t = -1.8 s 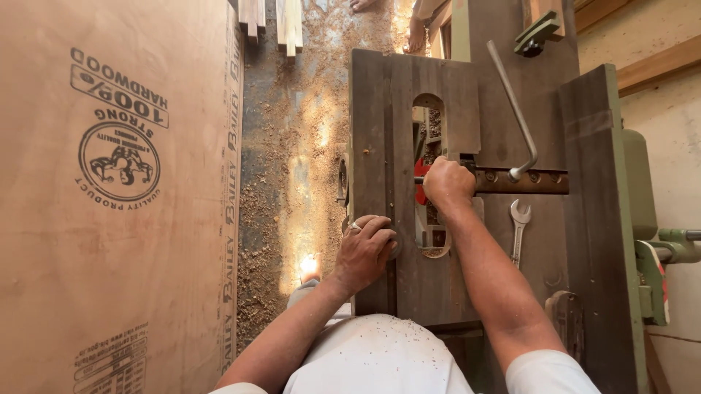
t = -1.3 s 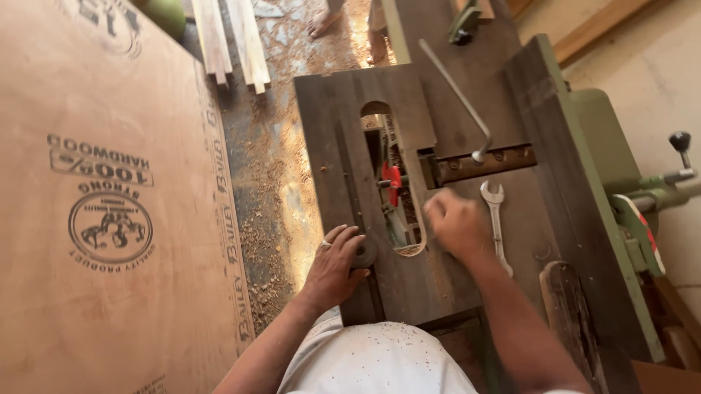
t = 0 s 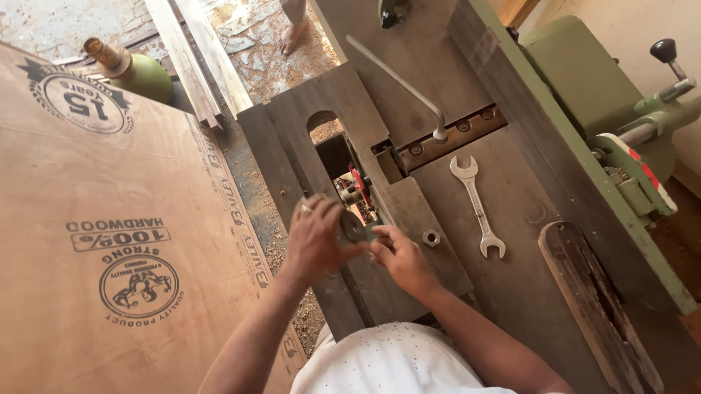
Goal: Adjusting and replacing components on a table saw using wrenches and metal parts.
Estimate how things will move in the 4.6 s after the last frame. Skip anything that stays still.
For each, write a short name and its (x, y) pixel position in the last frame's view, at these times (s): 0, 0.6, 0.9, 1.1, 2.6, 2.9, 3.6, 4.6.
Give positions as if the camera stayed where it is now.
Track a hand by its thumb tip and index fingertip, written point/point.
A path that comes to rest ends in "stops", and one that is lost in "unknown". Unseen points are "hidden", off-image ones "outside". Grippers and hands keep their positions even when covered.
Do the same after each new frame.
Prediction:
round metal flange washer: (349, 228) (346, 187) (349, 188) (349, 189) (353, 190) (357, 186) hidden (352, 188)
left hand: (365, 249)/(342, 207) (356, 207)/(335, 187) (357, 208)/(338, 183) (359, 208)/(341, 181) (345, 184)/(350, 178) (357, 195)/(351, 178) (366, 202)/(347, 181) (355, 209)/(340, 191)
right hand: (375, 246)/(373, 234) (390, 258)/(390, 251) (389, 258)/(391, 252) (389, 258)/(390, 252) (391, 256)/(391, 250) (390, 251)/(388, 245) (386, 251)/(386, 245) (393, 255)/(394, 249)

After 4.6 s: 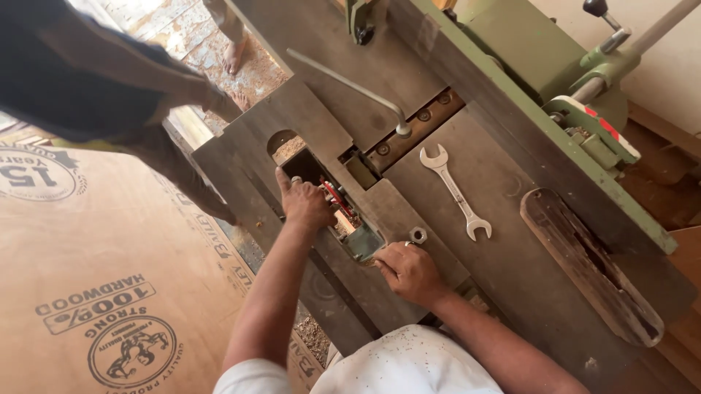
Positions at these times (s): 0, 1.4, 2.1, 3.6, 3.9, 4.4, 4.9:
round metal flange washer: (326, 200) (342, 258) (323, 203) (326, 202) stops
left hand: (333, 221)/(314, 206) (358, 285)/(325, 234) (333, 220)/(310, 183) (338, 217)/(307, 165) (322, 209)/(305, 163) (330, 195)/(302, 159) (306, 176)/(334, 180)
right hand: (378, 263)/(377, 257) (359, 271)/(361, 262) (371, 267)/(371, 256) (369, 268)/(370, 260) (368, 269)/(369, 261) (368, 268)/(370, 262) (368, 274)/(370, 270)

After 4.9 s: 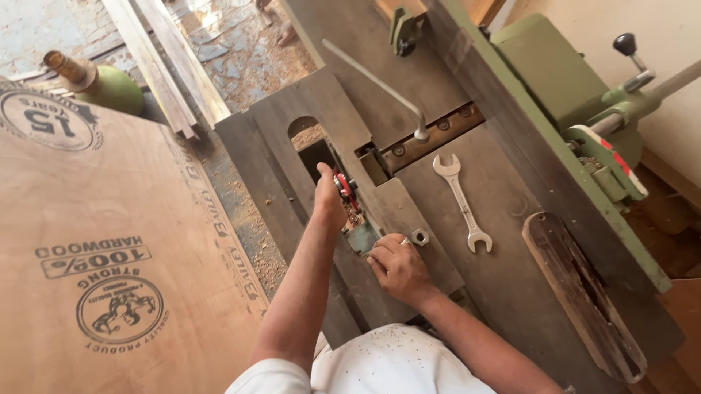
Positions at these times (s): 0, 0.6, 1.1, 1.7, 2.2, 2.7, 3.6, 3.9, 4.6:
right hand: (371, 260)/(372, 256) (366, 258)/(368, 254) (343, 192)/(334, 171) (353, 196)/(342, 187) (351, 199)/(344, 192) (353, 198)/(347, 192) (354, 190)/(350, 185) (356, 185)/(352, 182) (356, 184)/(350, 174)

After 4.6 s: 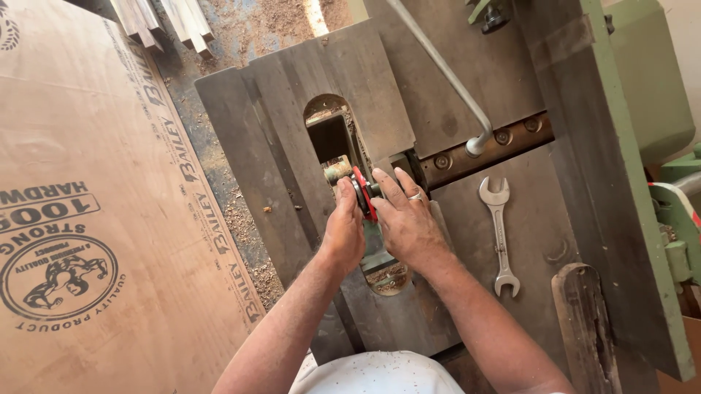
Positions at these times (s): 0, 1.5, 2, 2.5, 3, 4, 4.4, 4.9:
left hand: (342, 183)/(352, 173) (343, 183)/(350, 171) (341, 183)/(355, 171) (351, 200)/(352, 183) (343, 190)/(336, 173) stops
right hand: (379, 217)/(374, 204) (381, 220)/(377, 209) (385, 213)/(383, 199) (387, 213)/(385, 200) (385, 218)/(383, 208) (381, 218)/(386, 212) (377, 224)/(380, 200) (388, 211)/(385, 198)

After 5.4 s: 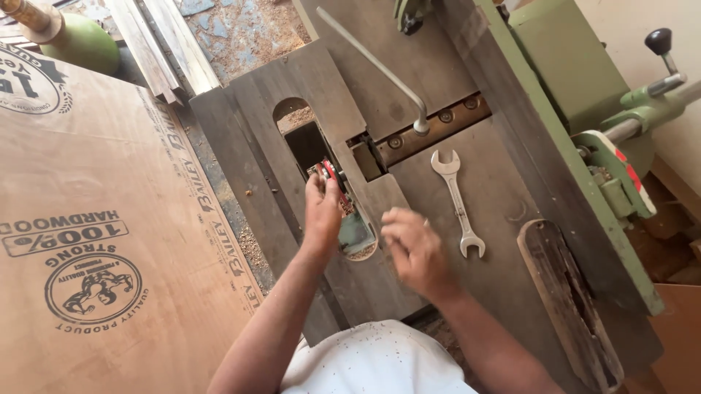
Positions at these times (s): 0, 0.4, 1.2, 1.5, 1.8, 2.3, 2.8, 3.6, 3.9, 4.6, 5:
steel hex nut: hidden (408, 239) (408, 239) (408, 239) (408, 239) (408, 239) (408, 239) (409, 239) (412, 234) (344, 242) (320, 186)
left hand: (333, 178)/(326, 168) (322, 174)/(318, 168) (339, 176)/(323, 175) (346, 184)/(332, 169) (348, 185)/(335, 172) (318, 183)/(331, 179) (313, 185)/(327, 173) (256, 256)/(270, 243) (301, 272)/(300, 259) (336, 256)/(329, 237) (317, 201)/(310, 186)
right hand: (388, 235)/(387, 229) (385, 280)/(383, 274) (390, 279)/(386, 273) (389, 281)/(385, 276) (387, 282)/(385, 277) (387, 282)/(385, 278) (392, 283)/(389, 278) (394, 252)/(403, 230) (396, 246)/(403, 225) (336, 258)/(350, 238) (340, 242)/(342, 232)

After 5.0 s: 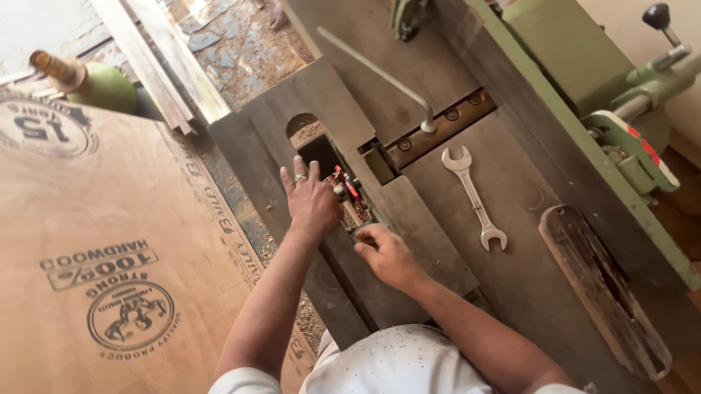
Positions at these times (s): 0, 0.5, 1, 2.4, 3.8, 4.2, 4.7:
left hand: (333, 206)/(325, 192) (330, 211)/(325, 192) (323, 200)/(322, 193) (329, 205)/(323, 189) (328, 198)/(322, 190) (333, 205)/(327, 196) (267, 243)/(263, 230)
right hand: (358, 243)/(360, 234) (334, 218)/(326, 223) (327, 206)/(319, 211) (330, 215)/(325, 210) (332, 212)/(323, 208) (329, 206)/(323, 206) (393, 267)/(386, 253)

